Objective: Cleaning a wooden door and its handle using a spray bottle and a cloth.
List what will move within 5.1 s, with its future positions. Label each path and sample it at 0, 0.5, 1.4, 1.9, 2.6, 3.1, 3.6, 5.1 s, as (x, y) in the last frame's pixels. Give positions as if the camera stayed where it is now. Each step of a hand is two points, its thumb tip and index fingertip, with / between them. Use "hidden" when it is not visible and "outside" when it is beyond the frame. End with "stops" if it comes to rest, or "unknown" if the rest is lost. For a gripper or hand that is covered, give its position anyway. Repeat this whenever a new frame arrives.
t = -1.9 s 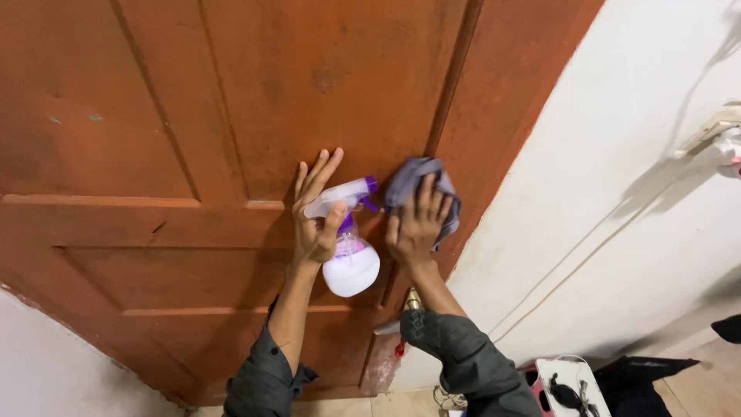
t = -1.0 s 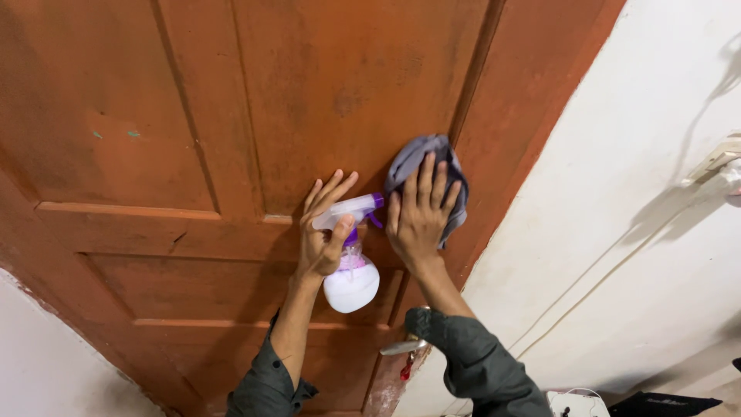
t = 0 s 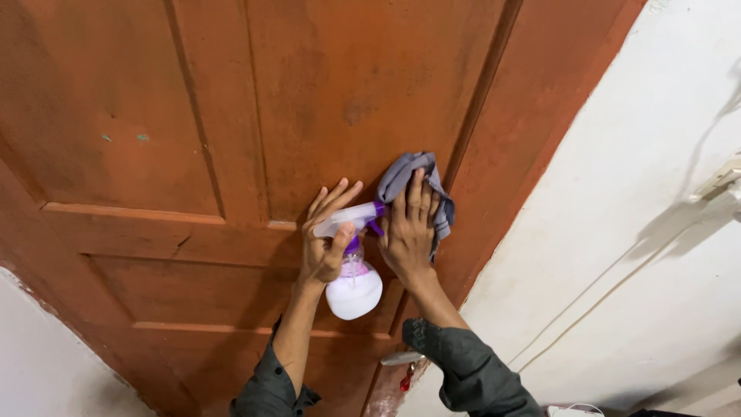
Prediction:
white spray bottle with purple nozzle: (352, 269) (347, 270) (280, 282) (196, 278) (90, 272) (111, 256) (102, 256) (19, 260)
gray-purple cleaning cloth: (417, 199) (410, 207) (363, 216) (294, 201) (233, 215) (234, 210) (230, 208) (81, 190)
left hand: (350, 223)/(361, 197) (344, 225)/(357, 199) (248, 240)/(275, 208) (159, 239)/(193, 198) (54, 228)/(116, 199) (84, 212)/(135, 211) (117, 227)/(119, 208) (30, 228)/(34, 211)
right hand: (386, 211)/(403, 181) (379, 217)/(394, 190) (351, 229)/(350, 200) (286, 218)/(280, 191) (212, 227)/(215, 200) (213, 218)/(218, 196) (214, 214)/(216, 191) (61, 212)/(50, 169)

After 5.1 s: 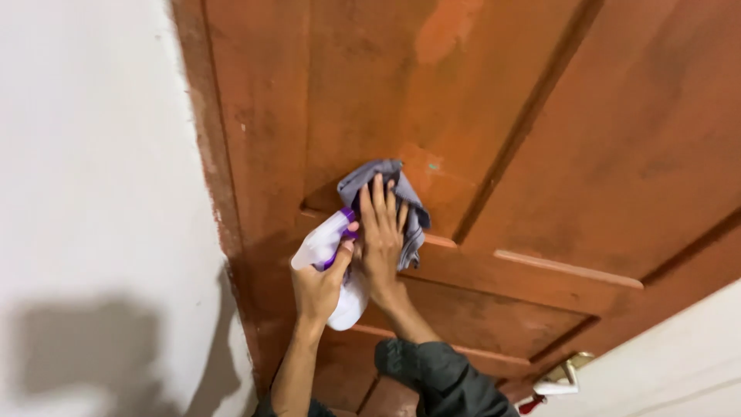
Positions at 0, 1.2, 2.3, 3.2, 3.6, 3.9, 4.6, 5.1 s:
white spray bottle with purple nozzle: (339, 273) (265, 297) (329, 394) outside outside outside (618, 412) (655, 398)
gray-purple cleaning cloth: (386, 206) (336, 213) (377, 362) outside outside outside (696, 335) (691, 306)
left hand: (350, 242)/(350, 224) (269, 263)/(262, 245) (346, 359)/(348, 342) outside outside outside (630, 393)/(624, 373) (661, 373)/(647, 352)
right hand: (356, 225)/(367, 184) (318, 230)/(305, 201) (409, 333)/(374, 331) outside outside outside (711, 330)/(690, 314) (695, 310)/(694, 292)

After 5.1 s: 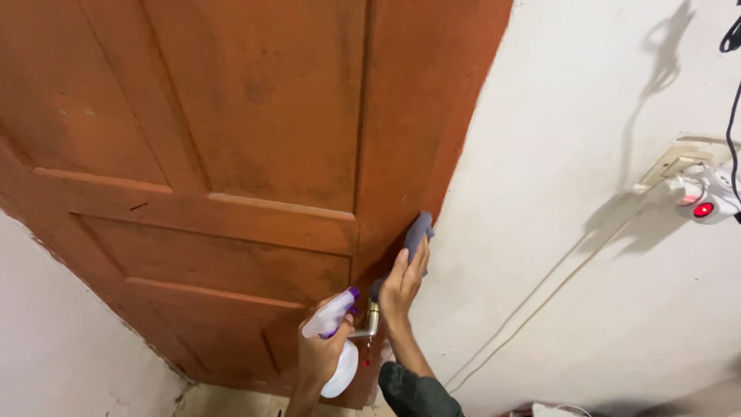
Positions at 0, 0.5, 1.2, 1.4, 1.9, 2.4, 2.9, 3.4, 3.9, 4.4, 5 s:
white spray bottle with purple nozzle: (336, 342) (345, 316) (353, 256) (351, 258) (350, 257) (355, 266) (348, 265) (343, 272) (360, 276) (349, 279) (313, 287)
gray-purple cleaning cloth: (411, 247) (426, 177) (411, 175) (412, 150) (412, 133) (405, 171) (403, 212) (403, 233) (418, 250) (417, 270) (407, 270)
left hand: (350, 317)/(348, 296) (359, 290)/(352, 261) (369, 229)/(359, 197) (367, 230)/(358, 199) (367, 228)/(358, 196) (369, 238)/(358, 206) (357, 237)/(340, 206) (354, 240)/(336, 206) (373, 245)/(358, 211) (368, 252)/(360, 217) (334, 264)/(334, 231)
right hand: (408, 250)/(422, 233) (417, 182)/(435, 147) (394, 200)/(411, 166) (397, 180)/(411, 140) (408, 149)/(431, 104) (398, 190)/(424, 150) (395, 216)/(412, 181) (391, 240)/(414, 209) (403, 259)/(434, 235) (402, 275)/(430, 256) (383, 268)/(406, 253)

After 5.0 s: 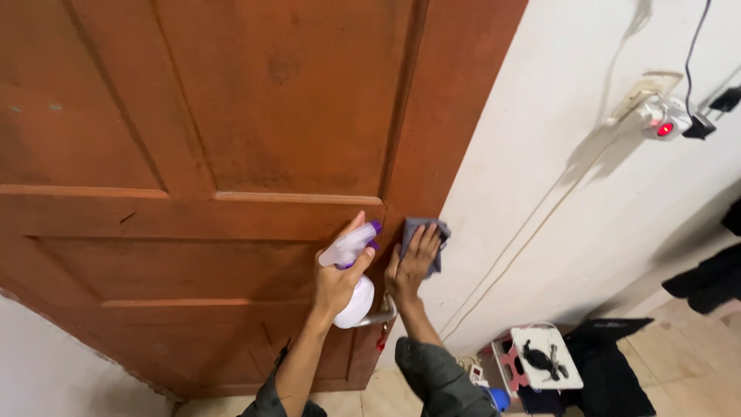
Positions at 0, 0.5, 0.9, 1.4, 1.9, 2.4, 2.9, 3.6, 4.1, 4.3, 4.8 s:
white spray bottle with purple nozzle: (352, 276) (340, 291) (330, 304) (325, 295) (291, 295) (247, 288) stops
gray-purple cleaning cloth: (424, 242) (414, 257) (398, 267) (390, 230) (371, 235) (340, 248) (337, 246) (343, 240) (330, 244) (351, 236) (353, 239)
left hand: (370, 249)/(361, 216) (357, 268)/(350, 235) (346, 280)/(341, 249) (339, 272)/(332, 243) (310, 277)/(309, 249) (267, 276)/(273, 248) (263, 274)/(268, 248) stops
right hand: (398, 245)/(422, 226) (391, 260)/(409, 239) (379, 273)/(395, 251) (367, 235)/(388, 215) (351, 235)/(377, 219) (318, 242)/(345, 234) (312, 246)/(341, 234) (318, 238)/(354, 225) (305, 241)/(338, 228) (322, 235)/(360, 222) (325, 236)/(365, 224)

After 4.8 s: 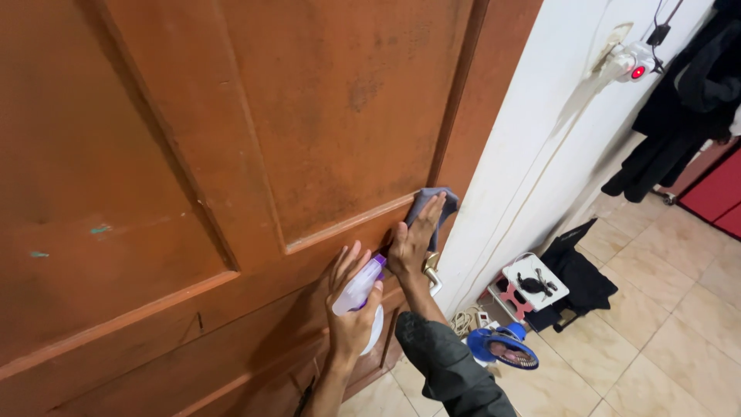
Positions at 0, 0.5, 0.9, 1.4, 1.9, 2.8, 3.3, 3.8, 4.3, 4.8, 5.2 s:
white spray bottle with purple nozzle: (364, 302) (364, 304) (357, 304) (324, 313) (302, 324) (281, 335) (278, 335) (280, 326) (274, 327) (255, 336) (246, 339)
gray-purple cleaning cloth: (432, 214) (433, 214) (422, 218) (374, 234) (368, 243) (363, 246) (353, 244) (335, 238) (317, 241) (299, 247) (290, 241)
left hand: (377, 283)/(369, 257) (378, 284)/(370, 257) (369, 284)/(361, 258) (335, 289)/(325, 264) (313, 299)/(302, 273) (294, 309)/(284, 283) (289, 309)/(280, 284) (288, 299)/(276, 276) (282, 303)/(270, 279) (264, 310)/(249, 285) (255, 312)/(240, 287)
right hand: (401, 222)/(436, 196) (401, 219)/(436, 196) (390, 228)/(421, 200) (344, 249)/(368, 219) (343, 252)/(363, 227) (347, 244)/(349, 234) (346, 233)/(355, 227) (326, 234)/(328, 223) (299, 240)/(299, 231) (283, 244)/(283, 235) (272, 238)/(271, 232)

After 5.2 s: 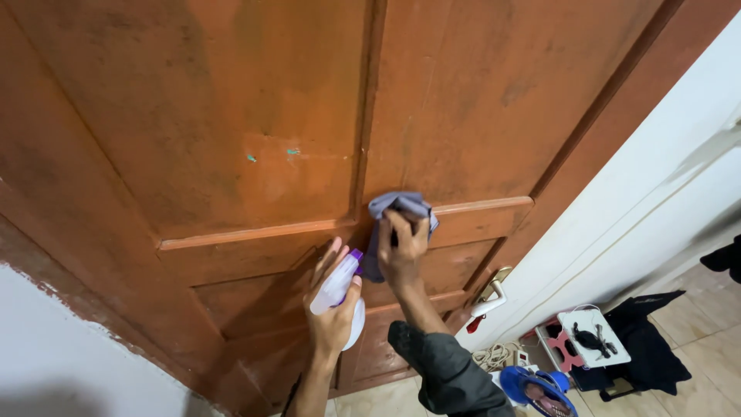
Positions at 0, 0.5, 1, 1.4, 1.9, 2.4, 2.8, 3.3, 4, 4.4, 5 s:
white spray bottle with purple nozzle: (343, 299) (345, 300) (343, 301) (343, 303) (341, 301) (341, 303) (341, 302) (336, 305) (333, 312) (340, 314) (345, 318)
gray-purple cleaning cloth: (398, 227) (398, 225) (401, 225) (399, 233) (391, 234) (389, 243) (379, 244) (369, 248) (391, 245) (390, 254) (451, 248)
left hand: (355, 279)/(349, 253) (357, 279)/(348, 251) (355, 280)/(348, 254) (354, 282)/(348, 256) (353, 278)/(345, 254) (352, 280)/(345, 256) (353, 280)/(344, 255) (348, 284)/(338, 258) (343, 291)/(335, 266) (353, 293)/(346, 269) (358, 296)/(353, 272)
right hand: (383, 219)/(386, 214) (383, 225)/(389, 209) (388, 224)/(395, 207) (385, 233)/(391, 216) (375, 234)/(378, 218) (374, 244)/(374, 229) (363, 252)/(362, 234) (352, 260)/(350, 240) (378, 243)/(381, 231) (377, 254)/(378, 244) (447, 242)/(460, 233)

